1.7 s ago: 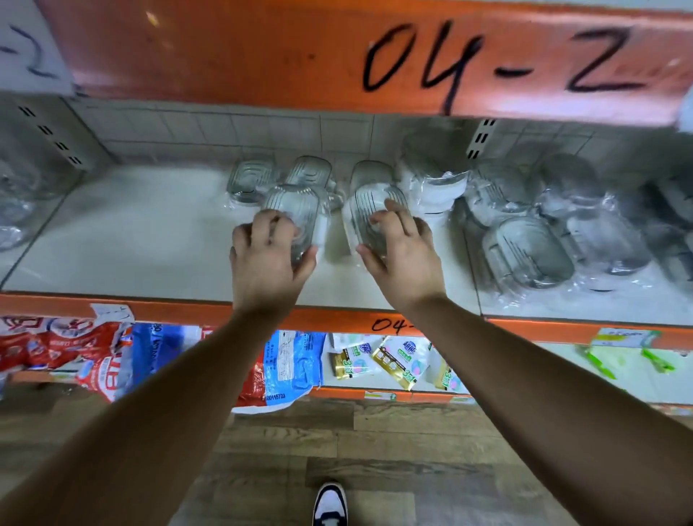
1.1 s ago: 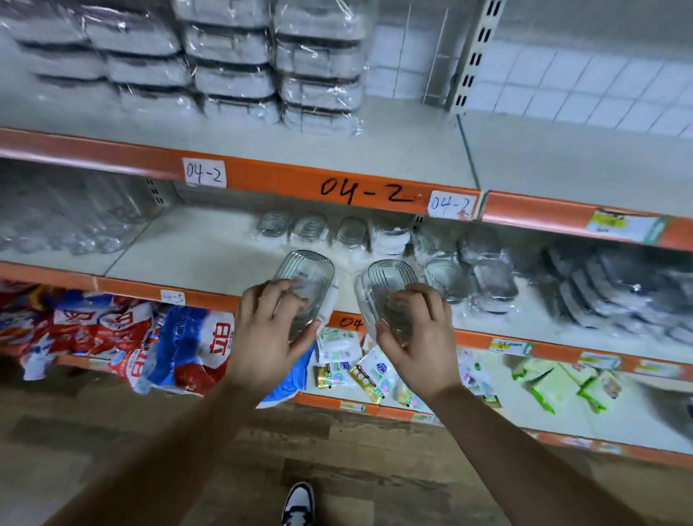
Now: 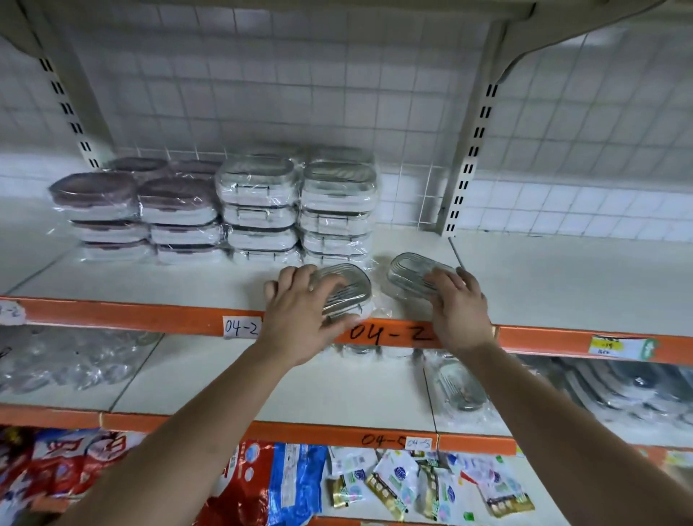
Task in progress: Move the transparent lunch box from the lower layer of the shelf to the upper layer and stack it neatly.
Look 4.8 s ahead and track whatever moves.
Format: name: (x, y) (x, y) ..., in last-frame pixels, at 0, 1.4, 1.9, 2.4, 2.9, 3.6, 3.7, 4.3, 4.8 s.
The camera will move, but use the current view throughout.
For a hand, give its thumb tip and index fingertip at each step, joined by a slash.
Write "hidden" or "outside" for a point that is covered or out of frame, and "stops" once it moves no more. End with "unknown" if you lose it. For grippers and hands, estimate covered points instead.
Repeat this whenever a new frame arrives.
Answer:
clear lunch box with gray-green lid: (340, 293) (353, 283) (370, 287) (422, 274) (418, 249) (424, 258) stops
clear lunch box with gray-green lid: (420, 277) (397, 223) (403, 223) stops
left hand: (356, 316)/(341, 284) (355, 295)/(345, 275) (371, 298)/(360, 281) (430, 286)/(417, 263) (412, 254)/(408, 238) (434, 297)/(416, 287) (441, 316)/(426, 302) (418, 417)/(409, 404) (375, 389)/(365, 376)
right hand: (439, 299)/(429, 282) (413, 236)/(407, 226) (463, 283)/(459, 271) (500, 298)/(494, 288) (502, 292)/(499, 290) (525, 300)/(514, 297) (535, 314)/(523, 311) (487, 427)/(484, 415) (444, 402)/(452, 382)

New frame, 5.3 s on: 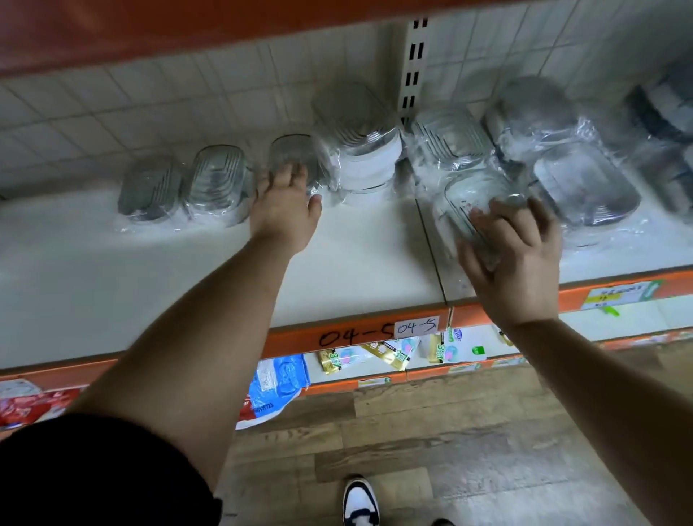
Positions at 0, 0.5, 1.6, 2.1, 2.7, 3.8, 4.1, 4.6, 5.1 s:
clear lunch box with gray-green lid: (295, 163) (298, 248) hidden hidden hidden hidden hidden hidden hidden
clear lunch box with gray-green lid: (483, 212) (496, 218) hidden hidden outside outside outside outside outside
left hand: (315, 193)/(296, 162) (316, 276)/(293, 261) unknown
right hand: (467, 233)/(476, 216) (474, 242)/(496, 218) unknown

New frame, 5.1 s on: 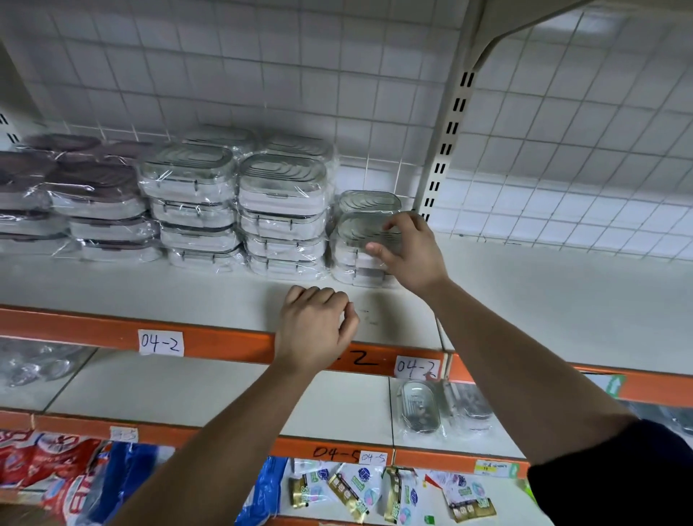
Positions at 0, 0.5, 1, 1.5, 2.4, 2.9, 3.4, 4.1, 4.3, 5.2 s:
clear lunch box with gray-green lid: hidden hidden hidden (304, 364) (284, 333) (297, 368) (340, 430) (395, 401) (378, 354) (398, 207)
clear lunch box with gray-green lid: (419, 406) (419, 406) (419, 406) (419, 406) (412, 404) (416, 406) (446, 444) (525, 410) (508, 365) (450, 285)
left hand: (342, 301)/(336, 314) (344, 300)/(339, 311) (365, 419)/(361, 415) (347, 453)/(345, 448) (293, 358)/(283, 332) (303, 386)/(291, 375) (337, 454)/(327, 431) (394, 446)/(380, 381) (380, 395)/(364, 336) (412, 231)/(396, 168)
right hand: (367, 245)/(384, 231) (392, 254)/(403, 237) (482, 399)/(476, 395) (425, 453)/(429, 431) (399, 415)/(407, 408) (400, 419)/(409, 410) (436, 469)/(444, 451) (535, 459)/(535, 421) (521, 409)/(518, 373) (452, 306)/(464, 291)

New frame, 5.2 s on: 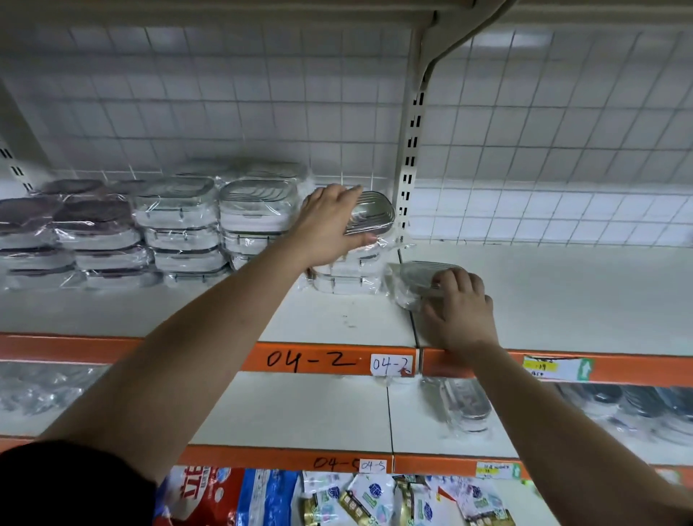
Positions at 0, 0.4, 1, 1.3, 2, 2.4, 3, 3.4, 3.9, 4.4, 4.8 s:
clear lunch box with gray-green lid: (363, 216) (355, 206) (356, 204) (346, 198) stops
clear lunch box with gray-green lid: (427, 285) (427, 285) (427, 286) (426, 286) (427, 232) (349, 231) stops
left hand: (375, 235)/(358, 181) (371, 211)/(349, 188) (357, 214)/(342, 203) (367, 224)/(365, 202) (342, 311)/(336, 320) (337, 312)/(330, 323) (337, 313)/(328, 325) (356, 324)/(343, 320) (348, 440)/(339, 440) (292, 421)/(287, 416) (257, 382)/(252, 365)
right hand: (425, 304)/(438, 290) (430, 297)/(434, 290) (428, 295)/(437, 274) (434, 294)/(442, 281) (442, 244)/(449, 240) (363, 227)/(370, 229) (353, 235)/(359, 232) (434, 309)/(433, 296) (423, 433)/(423, 426) (362, 407)/(366, 386) (338, 360)/(354, 339)

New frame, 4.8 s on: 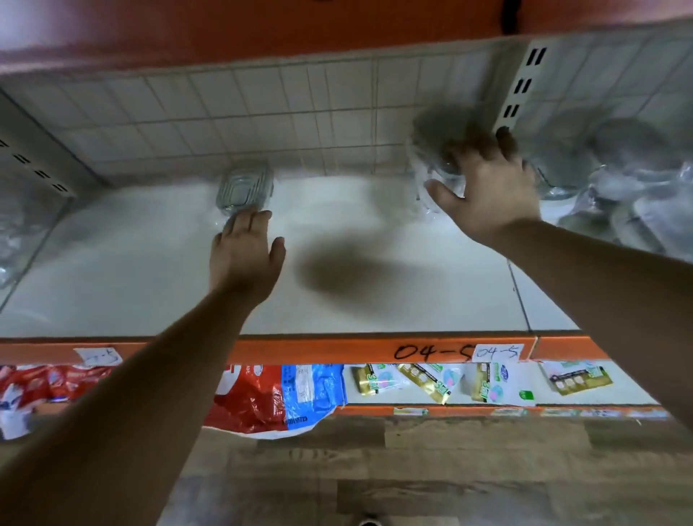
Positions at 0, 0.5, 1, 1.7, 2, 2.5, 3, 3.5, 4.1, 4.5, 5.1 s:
clear lunch box with gray-green lid: (245, 190) (261, 210) (314, 281) hidden hidden hidden hidden hidden hidden hidden hidden
clear lunch box with gray-green lid: (446, 141) (462, 171) (491, 271) hidden hidden outside outside outside outside outside outside
left hand: (276, 238)/(262, 212) (295, 233)/(262, 220) (325, 309)/(289, 267) unknown
right hand: (429, 182)/(451, 144) (451, 195)/(478, 178) (496, 312)/(515, 290) unknown

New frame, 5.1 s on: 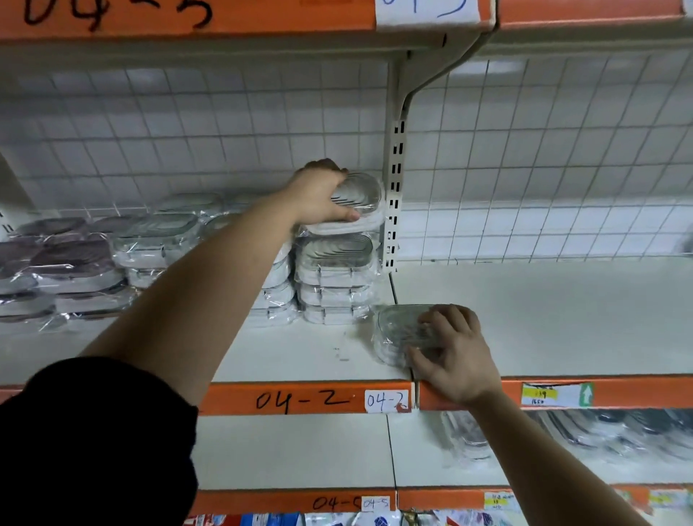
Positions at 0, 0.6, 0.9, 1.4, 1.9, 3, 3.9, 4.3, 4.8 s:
clear lunch box with gray-green lid: (408, 334) (406, 332) (405, 332) (407, 337) (379, 259) (328, 237) hidden hidden hidden
left hand: (359, 217)/(341, 178) (343, 218)/(341, 192) (340, 218)/(338, 201) (322, 327)/(321, 328) (317, 347)/(312, 350) (317, 352)/(312, 357) (394, 493)/(386, 481) (372, 451)/(366, 442) (373, 396)/(363, 368)
right hand: (413, 348)/(420, 326) (409, 348)/(417, 321) (411, 342)/(414, 318) (410, 350)/(417, 326) (377, 274)/(395, 245) (377, 260)/(390, 239) (512, 495)/(504, 476) (443, 454)/(443, 438) (394, 398)/(400, 373)

